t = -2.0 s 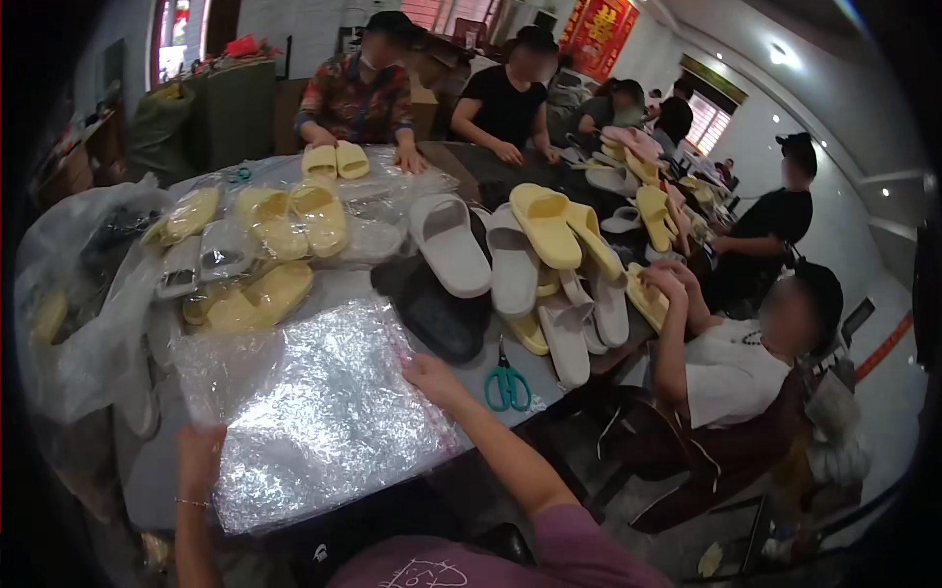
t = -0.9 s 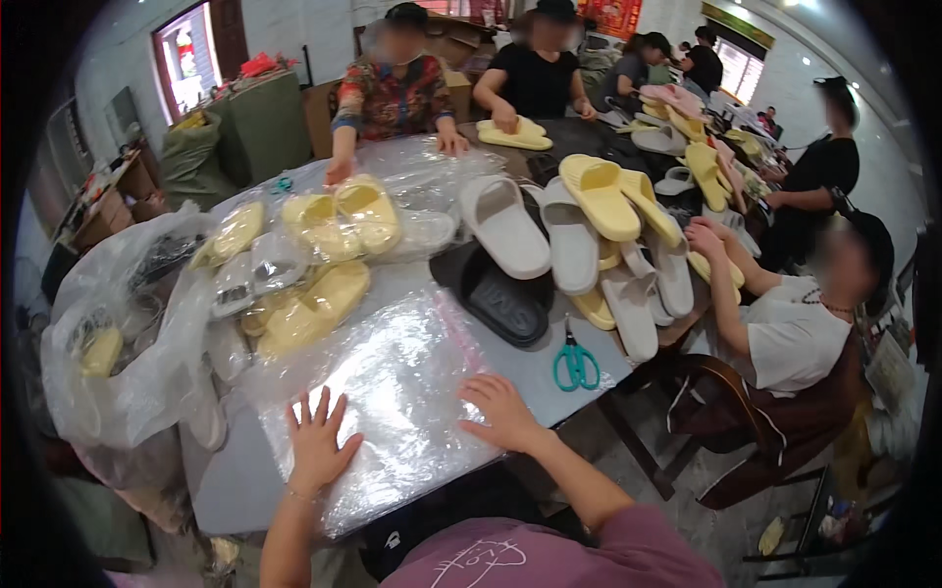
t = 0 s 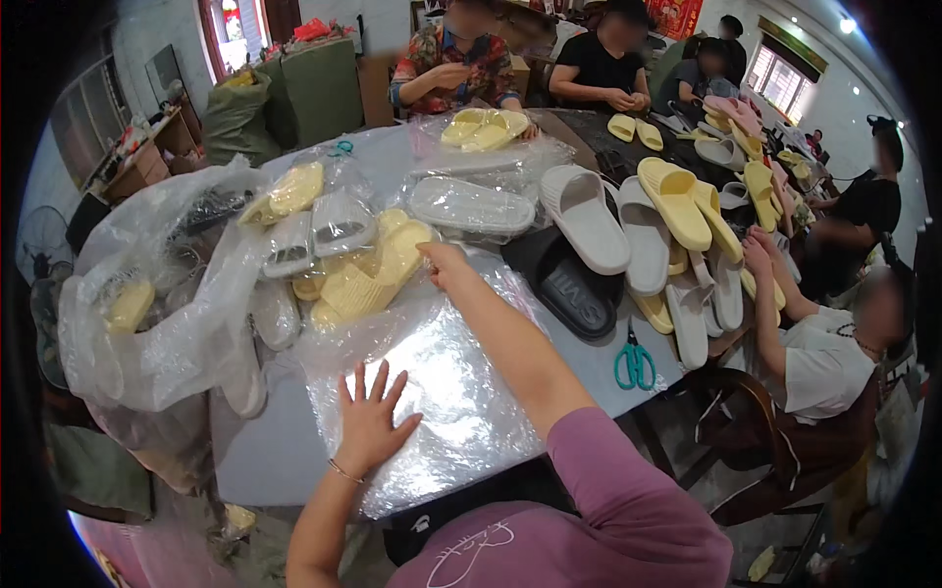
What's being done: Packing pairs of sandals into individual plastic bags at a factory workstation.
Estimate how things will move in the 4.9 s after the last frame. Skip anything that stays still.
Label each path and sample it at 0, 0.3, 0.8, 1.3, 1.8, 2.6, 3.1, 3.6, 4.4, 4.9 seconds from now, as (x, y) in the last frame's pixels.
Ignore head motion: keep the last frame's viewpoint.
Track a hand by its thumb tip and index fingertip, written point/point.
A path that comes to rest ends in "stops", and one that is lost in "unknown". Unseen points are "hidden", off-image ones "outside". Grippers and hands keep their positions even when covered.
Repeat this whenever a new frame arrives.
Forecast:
pair of yellow sandals: (368, 270) (400, 227) (494, 340) (491, 375) (507, 367) (507, 367) (507, 367) (507, 367) (478, 391) (464, 374)
single clear plastic bag: (364, 285) (394, 245) (473, 350) (468, 372) (458, 361) (460, 360) (467, 364) (467, 360) (464, 387) (459, 378)
stack of clear plastic bags: (434, 375) (434, 375) (434, 375) (434, 375) (434, 375) (434, 375) (434, 375) (434, 375) (460, 396) (453, 386)
left hand: (443, 414)/(432, 369) (434, 417)/(418, 372) (420, 418)/(404, 368) (388, 395)/(383, 367) (375, 372)/(372, 372) (376, 364)/(378, 374) (376, 367)/(378, 377) (371, 361)/(374, 372) (348, 482)/(348, 463) (509, 525)/(507, 513)
right hand: (455, 230)/(458, 234) (446, 194)/(446, 192) (573, 349)/(563, 333) (562, 403)/(580, 375) (557, 375)/(562, 372) (559, 364)/(570, 351) (594, 354)/(577, 356) (582, 371)/(577, 378) (592, 468)/(610, 457) outside

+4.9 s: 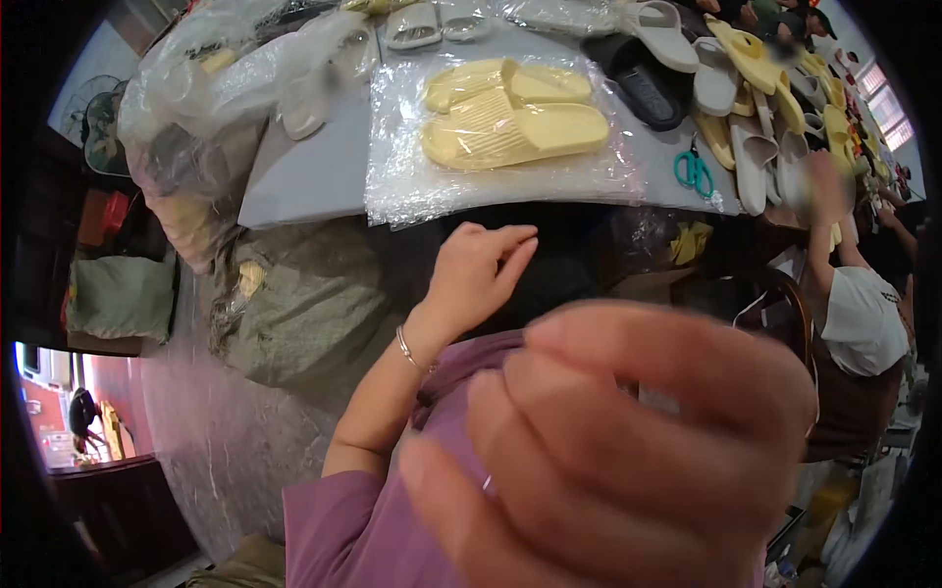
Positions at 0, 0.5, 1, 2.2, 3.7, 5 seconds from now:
pair of yellow sandals: (509, 115) (509, 115) (509, 115) (657, 151) (575, 121) (547, 120)
left hand: (539, 248)/(539, 237) (418, 118)/(410, 102) (433, 158)/(419, 131) (373, 117)/(376, 125) (431, 123)/(420, 86) (576, 109)/(562, 78)
right hand: (515, 420)/(484, 396) (637, 127)/(640, 130) (582, 95)/(600, 119) (681, 161)/(673, 142) (561, 119)/(576, 119) (595, 160)/(597, 158)

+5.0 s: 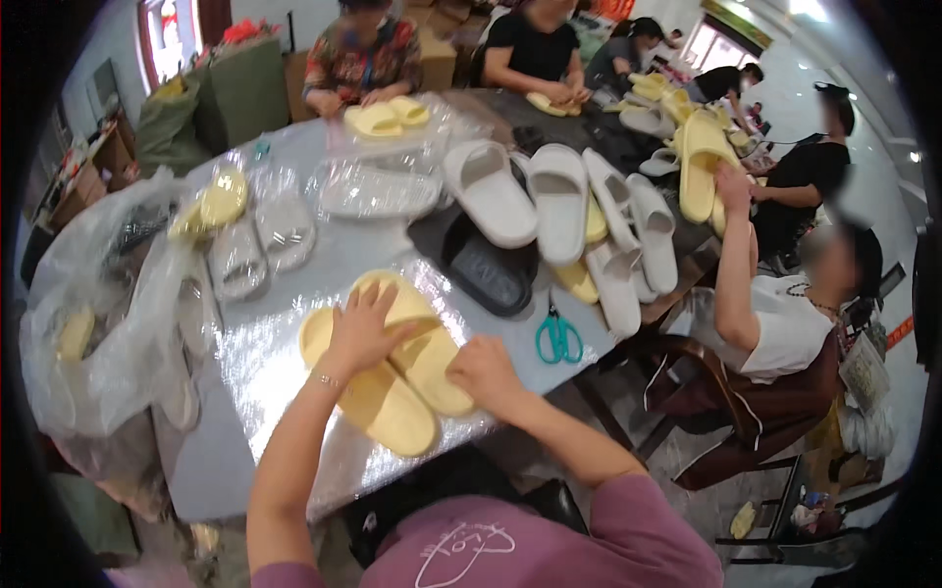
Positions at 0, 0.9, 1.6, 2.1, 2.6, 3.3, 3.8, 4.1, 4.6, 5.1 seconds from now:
left hand: (414, 329)/(390, 287) (410, 326)/(392, 287) (380, 332)/(389, 290) (368, 327)/(390, 283) (369, 334)/(386, 288) (379, 352)/(368, 302) (357, 379)/(329, 331) (300, 423)/(274, 387) (287, 433)/(255, 402) (287, 433)/(257, 402)
right hand: (450, 379)/(452, 374) (454, 383)/(454, 376) (451, 383)/(454, 379) (542, 352)/(548, 348) (585, 359)/(593, 358) (492, 346)/(495, 337) (414, 360)/(422, 342) (386, 373)/(397, 344) (382, 376)/(395, 347) (376, 360)/(392, 346)

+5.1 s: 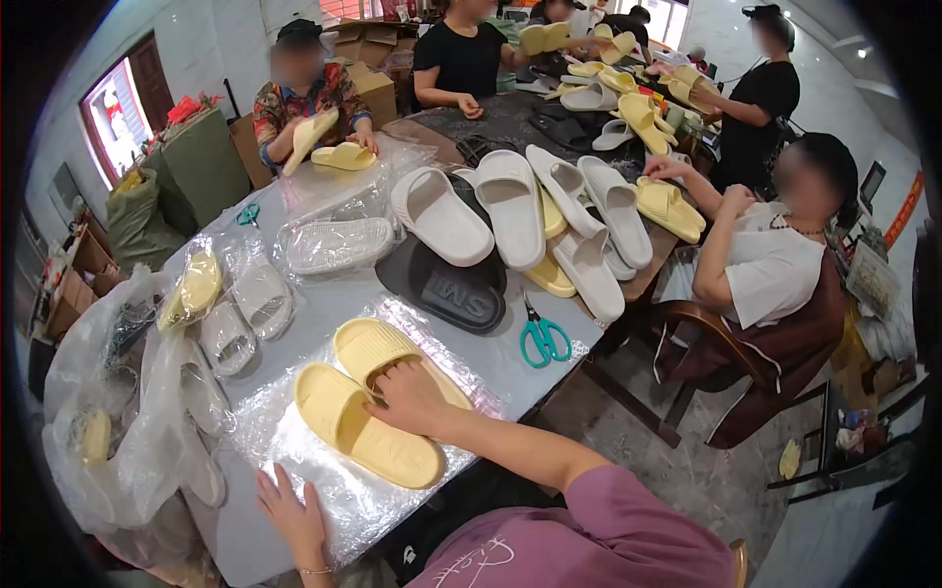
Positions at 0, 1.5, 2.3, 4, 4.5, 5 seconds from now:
pair of yellow sandals: (380, 400) (406, 388) (465, 278) (571, 180) stops
right hand: (370, 407)/(382, 389) (534, 446)/(516, 487) (491, 285)/(491, 277) unknown

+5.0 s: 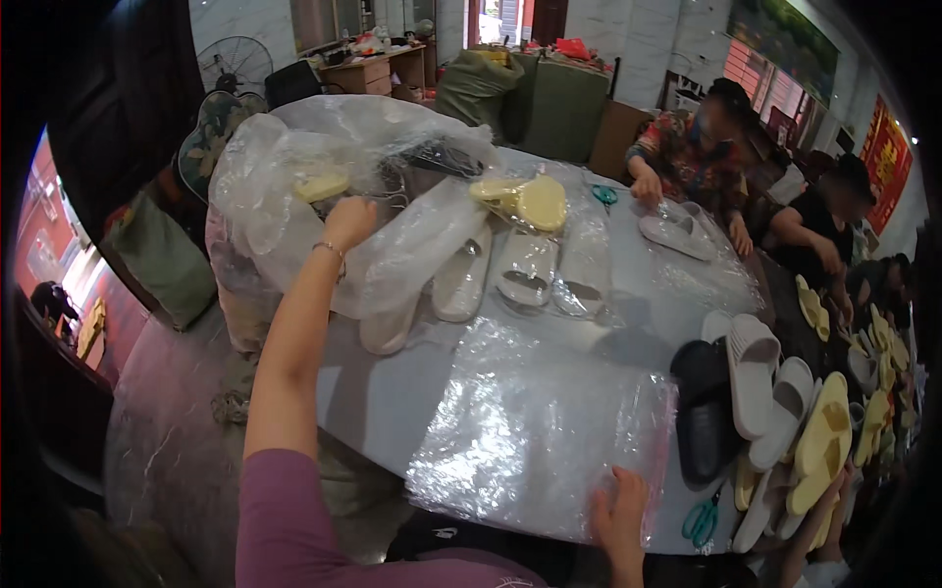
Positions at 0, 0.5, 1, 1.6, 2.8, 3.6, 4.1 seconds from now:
bagged pair of yellow sandals: (321, 187) (302, 175) (358, 169) (766, 263) (677, 297) stops
left hand: (375, 212)/(359, 217) (293, 200)/(290, 159) (334, 189)/(336, 175) (661, 235)/(706, 210) (301, 226)/(291, 224) (287, 146)/(286, 148) unknown
right hand: (597, 497)/(615, 471) (577, 484)/(592, 463) (574, 483)/(589, 463) (573, 476)/(590, 457) (716, 573)/(743, 542) (633, 516)/(652, 489) (578, 490)/(593, 468)

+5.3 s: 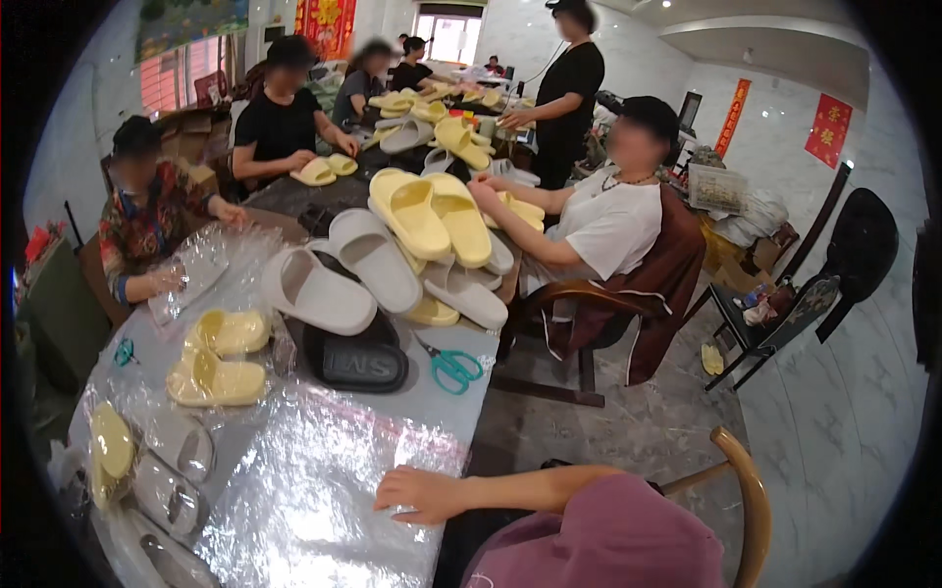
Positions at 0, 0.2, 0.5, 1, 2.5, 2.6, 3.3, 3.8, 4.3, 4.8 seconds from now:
left hand: (170, 480)/(166, 488) (162, 466)/(154, 472) (130, 525)/(120, 527) unknown
right hand: (398, 520)/(382, 510) (395, 525)/(379, 515) (400, 520)/(384, 511) (394, 525)/(367, 491) (337, 531)/(300, 489) (334, 535)/(297, 495) (342, 523)/(309, 483) unknown

